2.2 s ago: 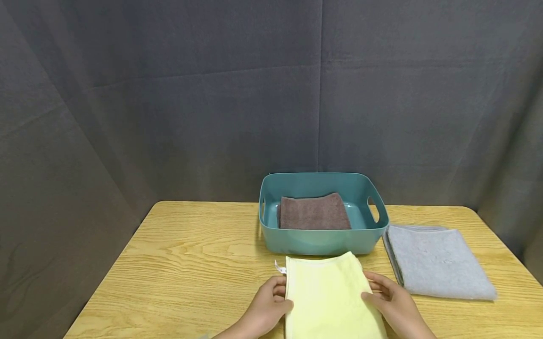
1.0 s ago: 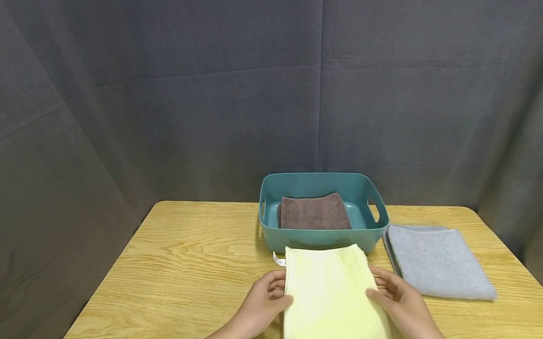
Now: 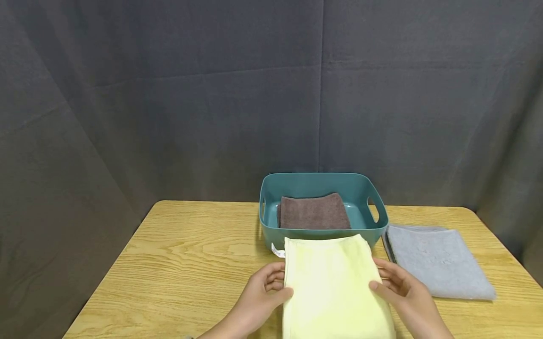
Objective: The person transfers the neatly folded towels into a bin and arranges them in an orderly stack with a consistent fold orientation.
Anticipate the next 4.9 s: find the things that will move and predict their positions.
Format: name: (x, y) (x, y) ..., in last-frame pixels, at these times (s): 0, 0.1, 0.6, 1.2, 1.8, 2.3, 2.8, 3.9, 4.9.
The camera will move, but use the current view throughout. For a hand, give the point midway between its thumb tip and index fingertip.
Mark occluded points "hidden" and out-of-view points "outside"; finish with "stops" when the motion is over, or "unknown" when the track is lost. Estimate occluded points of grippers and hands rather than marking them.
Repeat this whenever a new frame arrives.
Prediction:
yellow folded towel: (333, 288) (333, 286) (334, 278) (331, 263) (327, 246) (327, 236) (325, 225) (324, 212) (323, 202)
left hand: (291, 271) (292, 269) (292, 257) (288, 244) (285, 228) (285, 219) (282, 211) (284, 198) (285, 189)
right hand: (365, 264) (366, 262) (367, 252) (367, 239) (363, 226) (364, 217) (361, 209) (360, 198) (360, 187)

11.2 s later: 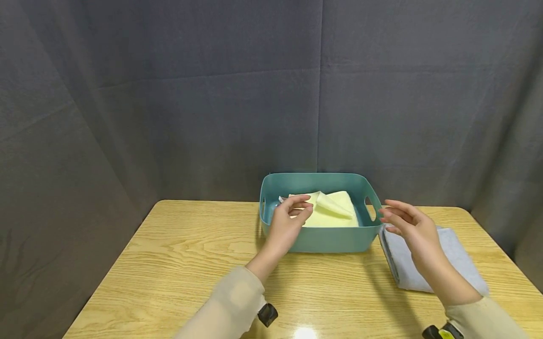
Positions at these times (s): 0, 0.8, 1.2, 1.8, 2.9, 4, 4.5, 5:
left hand: (310, 202) (325, 207) (334, 210) (348, 218) (367, 244) (375, 250) (381, 251) (388, 253)
right hand: (378, 205) (400, 216) (412, 220) (426, 225) (445, 238) (461, 241) (468, 243) (469, 244)

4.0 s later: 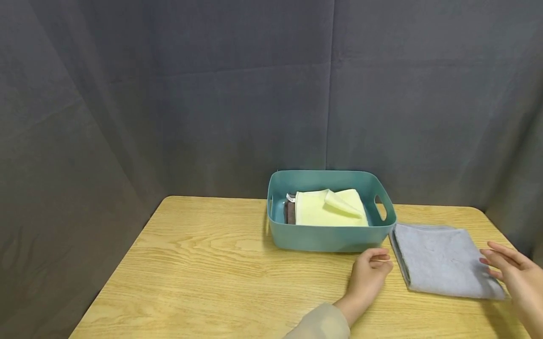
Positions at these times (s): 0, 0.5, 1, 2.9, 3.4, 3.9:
left hand: (385, 250) (391, 252) (399, 253) unknown
right hand: (476, 243) (482, 245) (484, 246) (465, 242) (468, 247) (466, 241)

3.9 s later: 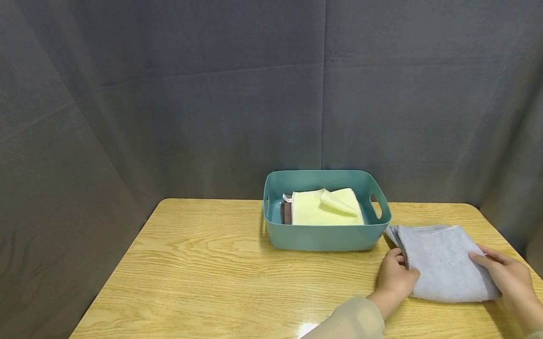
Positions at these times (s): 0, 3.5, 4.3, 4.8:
gray folded towel: (442, 264) (447, 283) (433, 285) (423, 284)
left hand: (402, 256) (396, 274) (384, 277) (375, 277)

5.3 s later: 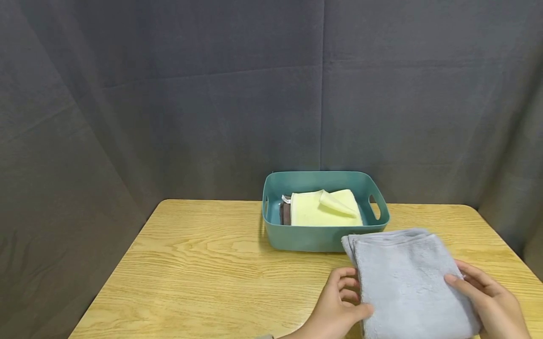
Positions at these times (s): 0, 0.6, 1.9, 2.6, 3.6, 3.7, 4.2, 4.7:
gray folded towel: (409, 285) (391, 285) (359, 288) (351, 285) (344, 270) (343, 268) (340, 258) (339, 246)
left hand: (359, 280) (343, 281) (314, 285) (307, 281) (299, 264) (298, 262) (297, 252) (296, 242)
right hand: (435, 256) (419, 259) (390, 265) (384, 265) (377, 252) (376, 250) (372, 240) (371, 231)

